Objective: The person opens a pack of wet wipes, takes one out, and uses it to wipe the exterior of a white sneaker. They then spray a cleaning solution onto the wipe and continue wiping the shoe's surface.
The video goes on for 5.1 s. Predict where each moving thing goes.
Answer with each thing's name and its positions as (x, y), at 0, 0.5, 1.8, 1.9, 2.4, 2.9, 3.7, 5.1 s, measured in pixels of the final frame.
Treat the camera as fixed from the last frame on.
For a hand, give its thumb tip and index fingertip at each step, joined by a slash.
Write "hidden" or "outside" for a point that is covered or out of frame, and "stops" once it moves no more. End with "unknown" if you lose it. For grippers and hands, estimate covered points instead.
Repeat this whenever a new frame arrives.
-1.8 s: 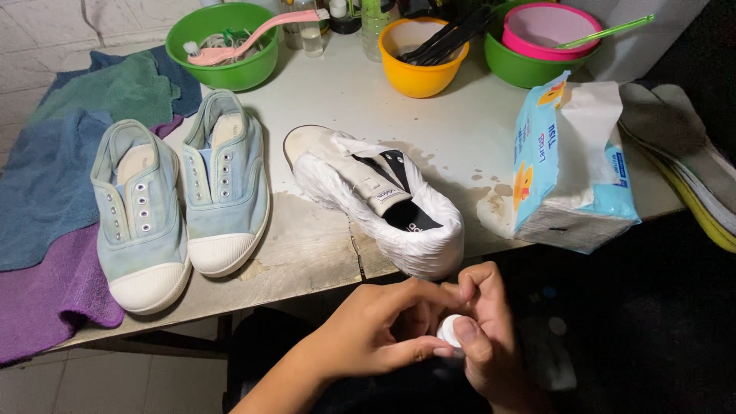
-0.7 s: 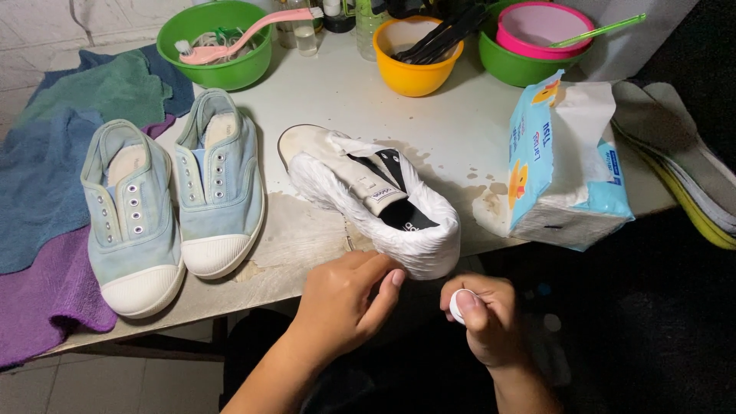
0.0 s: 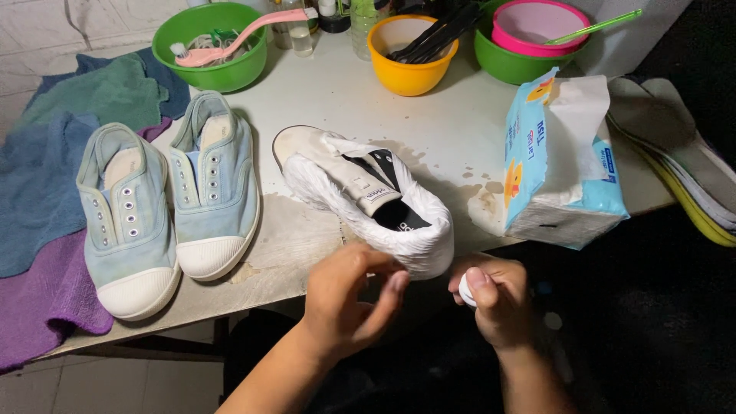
small white spray bottle: (473, 291) (481, 270) (473, 259) (474, 258) (476, 266) (469, 281) (451, 304) (452, 305)
left hand: (406, 272)/(402, 267) (425, 234)/(434, 202) (434, 245)/(432, 204) (436, 241)/(441, 212) (425, 237)/(425, 232) (404, 247)/(411, 223) (384, 272)/(388, 272) (396, 277)/(365, 281)
right hand: (472, 274)/(453, 294) (478, 252)/(478, 284) (465, 239)/(461, 245) (464, 239)/(462, 243) (466, 246)/(462, 249) (461, 262)/(456, 264) (426, 292)/(451, 291) (439, 295)/(447, 296)

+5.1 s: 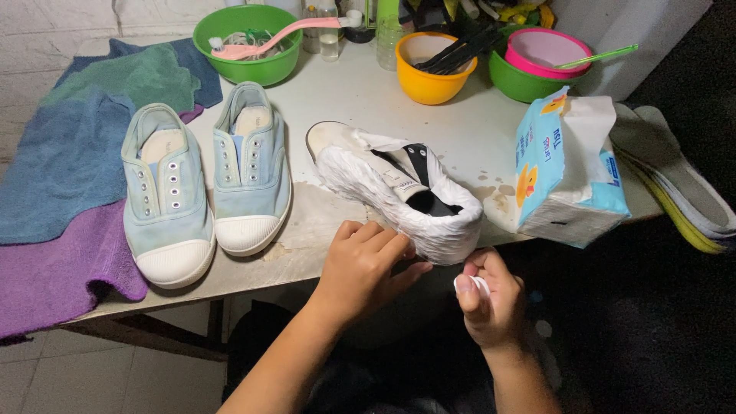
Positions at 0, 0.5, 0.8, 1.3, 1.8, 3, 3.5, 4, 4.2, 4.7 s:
white sneaker wrapped in tissue: (396, 191) (396, 191) (398, 193) (357, 188) (361, 180) (403, 197) (409, 191) (409, 191) (409, 191) (394, 180)
small white spray bottle: (474, 289) (492, 284) (489, 294) (420, 328) (427, 277) (442, 273) (433, 265) (447, 260) (461, 259) (518, 214)
left hand: (427, 258)/(398, 260) (462, 247)/(460, 209) (430, 222)/(373, 171) (243, 165)/(238, 132) (393, 246)/(279, 179) (382, 248)/(283, 168) (390, 224)/(303, 200) (398, 224)/(383, 221) (384, 216)/(367, 220) (393, 198)/(380, 153)
right hand: (464, 279)/(468, 282) (496, 259)/(484, 263) (498, 266)/(469, 243) (414, 313)/(392, 320) (417, 269)/(414, 257) (430, 264)/(431, 259) (421, 258)/(428, 252) (434, 250)/(439, 248) (462, 241)/(453, 232) (492, 183)/(510, 157)

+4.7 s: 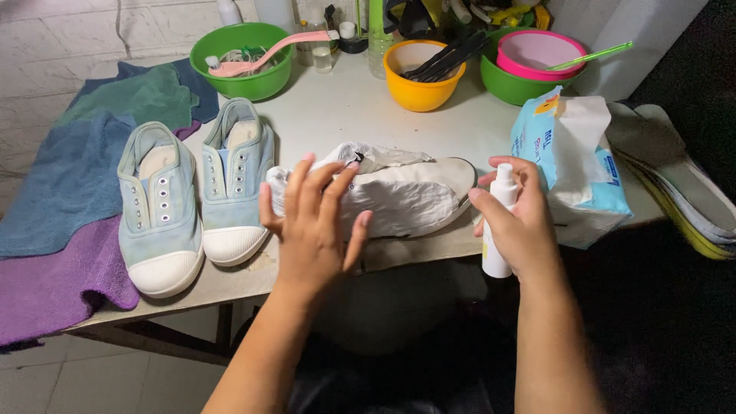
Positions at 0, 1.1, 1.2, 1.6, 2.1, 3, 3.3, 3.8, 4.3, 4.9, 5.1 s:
white sneaker wrapped in tissue: (370, 193) (371, 234) (369, 231) (360, 229) (369, 231) (370, 227) (369, 229) (373, 234) (374, 225) stops
small white spray bottle: (499, 224) (478, 296) (475, 284) (450, 247) (452, 240) (449, 169) (453, 151) (469, 144) stops
left hand: (367, 212)/(352, 167) (317, 158)/(351, 169) (321, 172)/(350, 161) (363, 206)/(377, 192) (368, 179)/(364, 165) (345, 140)/(338, 151) (344, 146)/(334, 161) (349, 157)/(333, 173) (337, 157)/(345, 165) (352, 164)/(352, 147) (354, 162)/(352, 143)
right hand: (471, 193)/(491, 165) (439, 307)/(454, 297) (436, 303)/(459, 296) (422, 232)/(439, 251) (420, 232)/(439, 243) (445, 136)/(436, 155) (450, 118)/(444, 134) (387, 161)/(377, 150) (376, 188)/(377, 164) (383, 177)/(379, 118) (382, 175)/(375, 134)

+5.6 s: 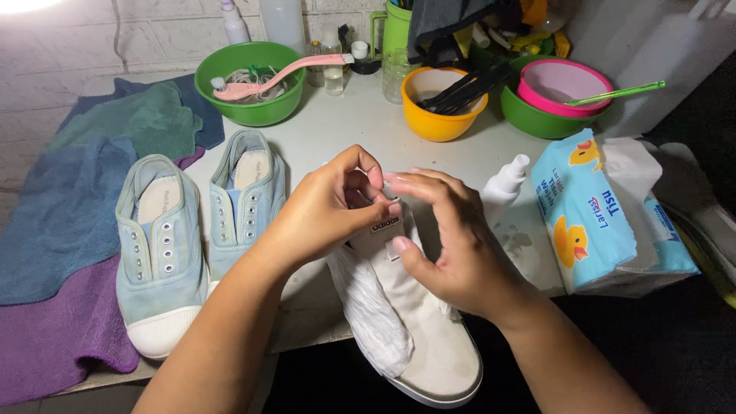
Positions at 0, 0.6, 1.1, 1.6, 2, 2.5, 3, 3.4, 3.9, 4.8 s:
white sneaker wrapped in tissue: (403, 294) (398, 291) (396, 288) (398, 287) (397, 284) (396, 285) (363, 290) (363, 293) (377, 290) (377, 290)
left hand: (384, 207)/(376, 190) (377, 298)/(376, 272) (357, 268)/(353, 251) (385, 222)/(381, 213) (365, 223)/(373, 218) (356, 219)/(370, 218) (380, 193)/(361, 211) (364, 193)/(362, 210) (476, 282)/(465, 251) (687, 274)/(624, 186)
right hand: (401, 240)/(393, 198) (404, 217)/(389, 215) (402, 219)/(385, 215) (428, 283)/(429, 244) (440, 280)/(435, 269) (456, 303)/(454, 276) (383, 378)/(405, 350) (393, 374)/(407, 346) (435, 351)/(434, 323) (641, 186)/(650, 187)

